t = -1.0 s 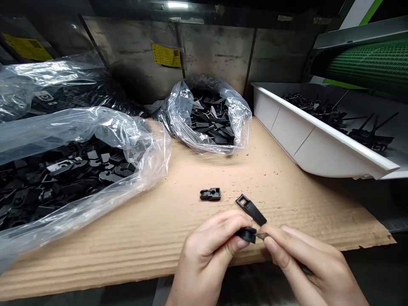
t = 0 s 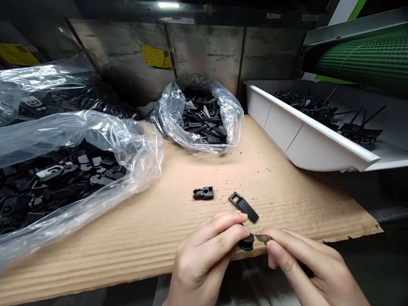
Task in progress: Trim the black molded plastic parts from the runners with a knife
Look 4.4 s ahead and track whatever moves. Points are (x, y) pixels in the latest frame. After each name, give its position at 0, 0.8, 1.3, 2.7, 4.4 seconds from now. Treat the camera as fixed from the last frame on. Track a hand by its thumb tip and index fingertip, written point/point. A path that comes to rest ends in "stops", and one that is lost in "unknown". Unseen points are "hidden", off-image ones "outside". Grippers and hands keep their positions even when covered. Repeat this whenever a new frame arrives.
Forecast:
craft knife: (275, 270) (289, 237) (291, 235) (274, 232) hidden
black plastic buckle: (246, 241) (245, 237) (244, 238) (243, 240) (131, 211)
left hand: (231, 242)/(255, 236) (238, 241)/(256, 227) (242, 244)/(259, 234) (245, 243)/(254, 249) (121, 207)/(139, 195)

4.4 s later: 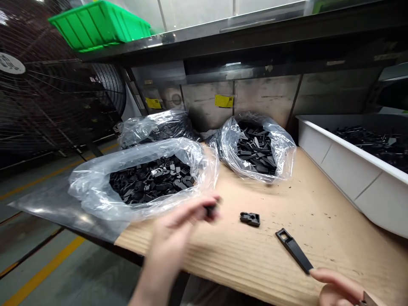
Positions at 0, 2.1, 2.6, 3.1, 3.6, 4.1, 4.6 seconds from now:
craft knife: hidden hidden (348, 282) (326, 282) (305, 283) outside outside
black plastic buckle: (250, 219) (290, 263) (289, 268) (288, 267) (289, 272) stops
left hand: (205, 205)/(213, 200) (287, 262)/(309, 252) (295, 281)/(299, 272) (287, 266)/(306, 259) (286, 267)/(308, 264) (285, 270)/(308, 273) (286, 271)/(307, 270)

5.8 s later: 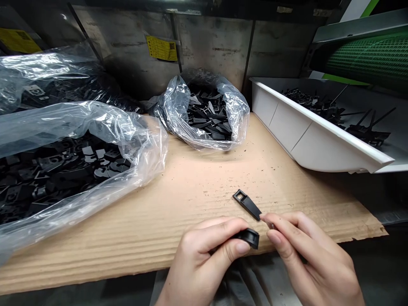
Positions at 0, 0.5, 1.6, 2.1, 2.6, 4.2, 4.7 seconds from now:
craft knife: (273, 227) (264, 237) hidden (289, 237) (295, 233) (296, 240) (281, 239)
flat black lever with square hole: (247, 205) (247, 205) (247, 205) (250, 211) (235, 222) (243, 234) (238, 236)
left hand: (249, 242)/(259, 245) (234, 238)/(255, 237) (61, 178)/(39, 152) (244, 221)/(252, 219) (236, 226)/(244, 221) (238, 242)/(246, 239) (238, 244)/(245, 242)
right hand: (273, 237)/(262, 221) (270, 241)/(277, 269) unknown

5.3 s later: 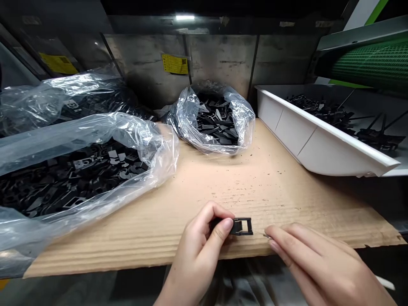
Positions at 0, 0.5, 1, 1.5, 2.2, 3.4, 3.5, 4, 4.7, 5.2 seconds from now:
craft knife: (269, 237) (309, 247) (256, 224) (312, 236) (296, 241) (264, 229) (261, 229) (261, 210) (258, 219) (257, 234)
flat black lever with square hole: (235, 226) (235, 225) (234, 225) (234, 226) (245, 230) (235, 218) (235, 218) (243, 226) (245, 227) (242, 241)
left hand: (230, 217)/(234, 228) (229, 223)/(234, 231) (229, 221)/(235, 231) (228, 222)/(234, 232) (237, 223)/(241, 230) (240, 217)/(248, 220) (240, 219)/(247, 220) (246, 225)/(253, 238) (246, 224)/(253, 245) (241, 225)/(251, 259)
right hand: (283, 245)/(265, 237) (272, 238)/(255, 227) (285, 237)/(262, 232) (275, 243)/(254, 231) (268, 238)/(266, 241) unknown

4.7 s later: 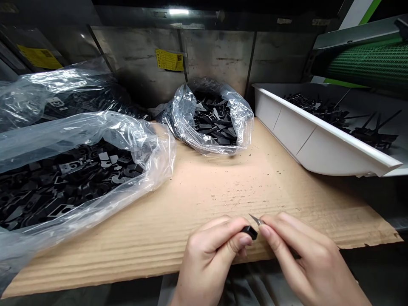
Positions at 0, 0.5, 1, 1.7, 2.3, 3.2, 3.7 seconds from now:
craft knife: (260, 222) (261, 239) (270, 266) (269, 241) (273, 237) (265, 240) (294, 262)
flat black lever with square hole: (249, 232) (246, 247) (249, 245) (252, 236) (255, 234) (246, 235) (248, 232)
left hand: (249, 228)/(257, 251) (244, 231)/(255, 267) (246, 229)/(251, 263) (248, 234)/(265, 239) (249, 232)/(262, 238) (238, 240)/(261, 233) (243, 231)/(256, 235)
right hand: (266, 233)/(260, 242) (263, 240)/(261, 259) (276, 262)/(264, 269) (277, 251)/(263, 243) (287, 247)/(267, 235) (265, 252)/(278, 287) (275, 228)/(263, 233)

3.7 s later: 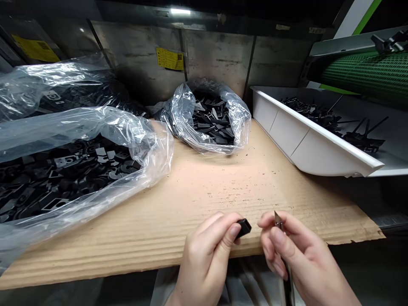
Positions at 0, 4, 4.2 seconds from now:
craft knife: (284, 255) (249, 179) (234, 179)
black plastic runner: (390, 44) (247, 218) (238, 220)
black plastic buckle: hidden (250, 244) (236, 246)
left hand: (237, 227)/(250, 230) (216, 227)/(218, 204) (212, 227)/(218, 203)
right hand: (267, 223)/(256, 229) (248, 200)/(246, 211) (229, 190)/(230, 202)

